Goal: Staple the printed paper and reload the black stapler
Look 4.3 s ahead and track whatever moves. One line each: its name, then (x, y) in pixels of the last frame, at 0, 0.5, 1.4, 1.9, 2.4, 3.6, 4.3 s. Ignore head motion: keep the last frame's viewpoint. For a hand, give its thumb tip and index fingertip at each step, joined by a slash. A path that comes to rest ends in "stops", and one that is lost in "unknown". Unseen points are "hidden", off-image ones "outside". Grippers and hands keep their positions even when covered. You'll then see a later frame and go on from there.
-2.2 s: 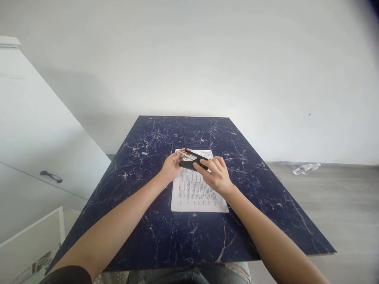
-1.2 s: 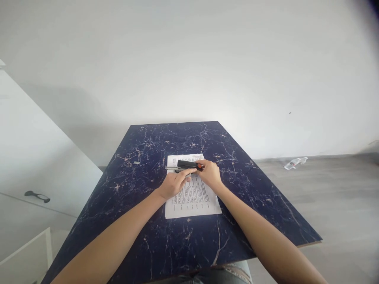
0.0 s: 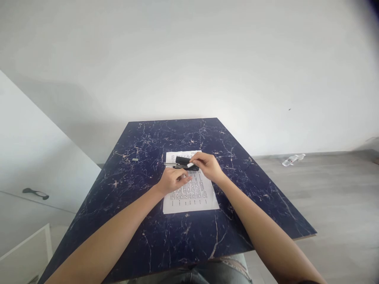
strip of staples: (190, 165) (220, 154) (219, 153) hidden hidden (222, 149) (222, 149)
strip of staples: (135, 159) (135, 159) (133, 160) (132, 158) (160, 158) (169, 163) (169, 162)
left hand: (190, 178)/(187, 178) (188, 175)/(184, 182) (132, 160)/(133, 154) (134, 158)/(134, 158) (162, 159)/(162, 157) (170, 163)/(172, 163) (168, 164)/(171, 163)
right hand: (195, 159)/(192, 162) (226, 150)/(223, 148) (222, 154)/(222, 150) (217, 153)/(214, 146) (211, 153)/(209, 150) (190, 165)/(188, 157) (188, 165)/(184, 159)

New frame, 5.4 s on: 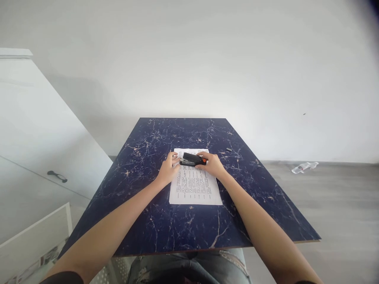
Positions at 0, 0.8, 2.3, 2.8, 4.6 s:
black stapler: (194, 160) (211, 163) (250, 171) (250, 171) (151, 174)
printed paper: (194, 177) (208, 179) (245, 185) (245, 185) (141, 192)
left hand: (179, 167)/(179, 156) (178, 160)/(179, 159) (176, 171)/(175, 175) (176, 172)/(177, 175) outside
right hand: (197, 166)/(197, 157) (218, 170)/(216, 161) (176, 174)/(179, 176) (177, 175)/(179, 176) (157, 175)/(160, 160)

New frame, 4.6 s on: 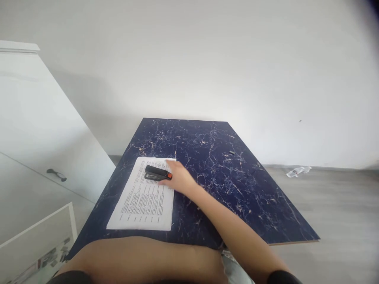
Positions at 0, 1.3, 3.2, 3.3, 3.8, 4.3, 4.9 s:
black stapler: (158, 174) (161, 176) (196, 171) (201, 165) (220, 162) (219, 161) (217, 161)
printed paper: (148, 192) (150, 194) (194, 190) stops
strip of staples: (231, 153) (154, 147) stops
right hand: (165, 175)/(168, 160) (153, 147)/(155, 148) (200, 175)/(196, 168) (204, 168)/(201, 160) (222, 162)/(218, 157) (223, 161)/(216, 155) (219, 161)/(212, 153)

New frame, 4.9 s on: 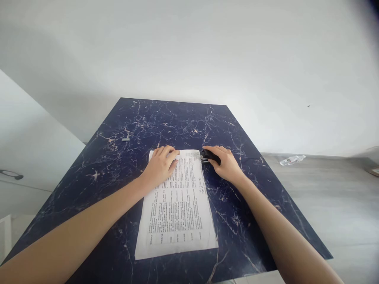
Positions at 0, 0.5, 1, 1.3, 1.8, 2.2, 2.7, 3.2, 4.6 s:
black stapler: (210, 156) (206, 157) (204, 157) (202, 157) (200, 158) (203, 156) (202, 156) (199, 158) (216, 150)
right hand: (213, 159)/(203, 148) (208, 159)/(199, 149) (206, 160)/(196, 149) (205, 162)/(195, 150) (209, 163)/(193, 152) (212, 161)/(198, 147) (209, 160)/(198, 145) (208, 162)/(197, 148) (223, 155)/(222, 150)

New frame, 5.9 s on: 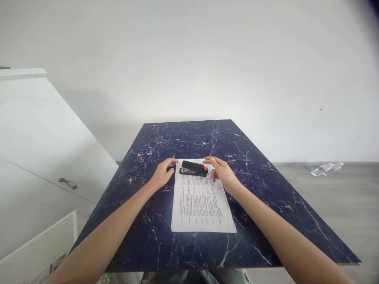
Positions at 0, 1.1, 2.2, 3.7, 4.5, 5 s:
left hand: (173, 169)/(179, 163) (178, 171)/(182, 167) (168, 158)/(176, 157) (180, 185)/(178, 187) (191, 183)/(192, 172) (188, 186)/(189, 182)
right hand: (208, 159)/(203, 159) (198, 173)/(198, 166) (201, 177)/(189, 175) (196, 172)/(198, 169) (195, 178)/(189, 173) (204, 172)/(197, 172)

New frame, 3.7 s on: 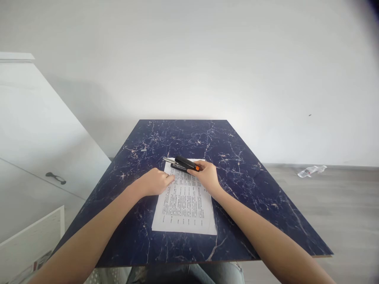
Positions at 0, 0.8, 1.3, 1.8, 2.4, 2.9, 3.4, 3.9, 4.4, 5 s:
strip of staples: (144, 151) (144, 151) (144, 151) (144, 151) (145, 152) (160, 155) (168, 160) hidden hidden hidden
strip of staples: hidden hidden (187, 170) (224, 154) (227, 149) stops
left hand: (173, 182)/(171, 184) (184, 181)/(185, 170) (181, 183)/(182, 180) (143, 153)/(142, 145) (145, 156)/(148, 154) (158, 153)/(161, 153) (167, 163)/(170, 161) (166, 162)/(172, 158) (169, 163)/(171, 162) (171, 165)/(173, 164)
right hand: (190, 170)/(192, 167) (188, 176)/(182, 171) (197, 170)/(191, 170) (228, 154)/(228, 154) (227, 153)/(229, 147) (209, 156)/(205, 155) (188, 171)/(186, 163) stops

